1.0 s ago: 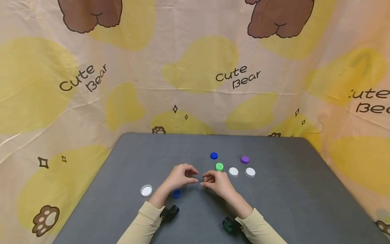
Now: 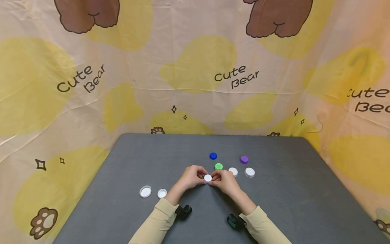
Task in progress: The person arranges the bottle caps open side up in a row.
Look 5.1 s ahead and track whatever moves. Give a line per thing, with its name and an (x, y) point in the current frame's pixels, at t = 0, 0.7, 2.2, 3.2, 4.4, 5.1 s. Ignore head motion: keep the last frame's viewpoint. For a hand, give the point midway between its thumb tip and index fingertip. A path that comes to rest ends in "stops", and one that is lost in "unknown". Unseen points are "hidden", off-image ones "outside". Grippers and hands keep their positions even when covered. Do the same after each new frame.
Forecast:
small white bottle cap: (208, 178) (207, 178) (202, 183) (199, 181) stops
left hand: (205, 179) (205, 180) (200, 185) (196, 182) stops
right hand: (207, 180) (206, 181) (200, 186) (198, 183) (199, 182) (195, 186)

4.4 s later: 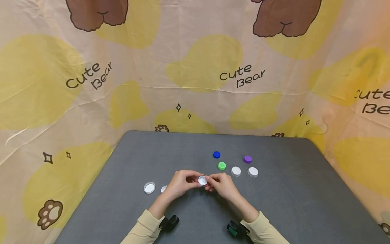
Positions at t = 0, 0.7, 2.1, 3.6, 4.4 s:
small white bottle cap: (202, 180) (200, 180) (193, 190) stops
left hand: (201, 181) (198, 182) (191, 192) (201, 168) (208, 152)
right hand: (202, 180) (198, 184) (192, 193) (209, 168) (216, 152)

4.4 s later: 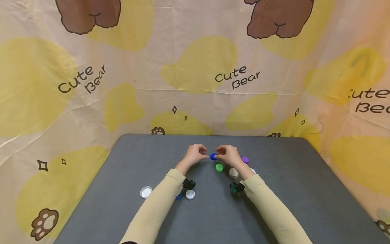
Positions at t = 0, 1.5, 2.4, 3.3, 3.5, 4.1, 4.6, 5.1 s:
dark blue bottle cap: (213, 156) (214, 154) (212, 158) (210, 172) (209, 175) (207, 182) (207, 186) (207, 186)
left hand: (205, 154) (211, 155) (209, 160) (208, 174) (207, 177) (205, 184) (204, 188) (205, 188)
right hand: (213, 153) (213, 156) (210, 160) (207, 174) (207, 176) (205, 184) (205, 187) (206, 188)

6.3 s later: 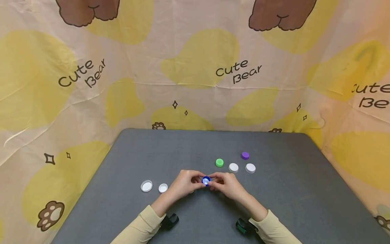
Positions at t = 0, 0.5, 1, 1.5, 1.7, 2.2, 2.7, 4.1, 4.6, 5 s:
dark blue bottle cap: (206, 181) (206, 181) (205, 185) (204, 188) stops
left hand: (204, 182) (203, 184) (203, 187) (202, 189) (201, 190) (201, 191) (204, 175) (216, 163) stops
right hand: (205, 182) (204, 183) (205, 188) (204, 190) (204, 191) (204, 191) (211, 179) (219, 162) stops

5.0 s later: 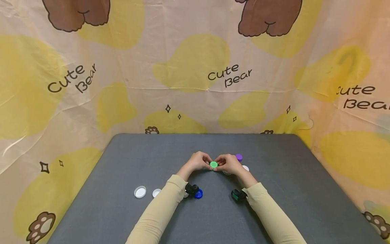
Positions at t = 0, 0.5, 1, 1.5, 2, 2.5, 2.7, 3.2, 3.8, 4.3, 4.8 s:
green bottle cap: (213, 165) (213, 163) (212, 164) (212, 171) (211, 176) (210, 182) (211, 184) stops
left hand: (211, 167) (211, 166) (210, 167) (209, 174) (209, 179) (209, 185) (209, 187) (210, 189) (211, 186) stops
right hand: (212, 167) (211, 166) (210, 167) (210, 174) (209, 179) (208, 185) (209, 187) (211, 187) (213, 184) stops

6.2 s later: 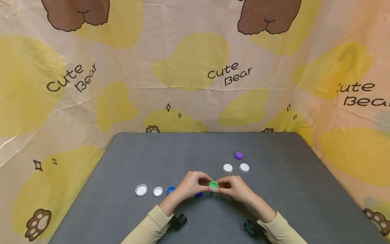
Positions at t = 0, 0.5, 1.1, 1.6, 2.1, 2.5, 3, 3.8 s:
left hand: (211, 187) (211, 189) (209, 191) (208, 191) (211, 182) (217, 173) (223, 168) (224, 170)
right hand: (212, 189) (212, 191) (211, 193) (211, 193) (217, 184) (227, 173) stops

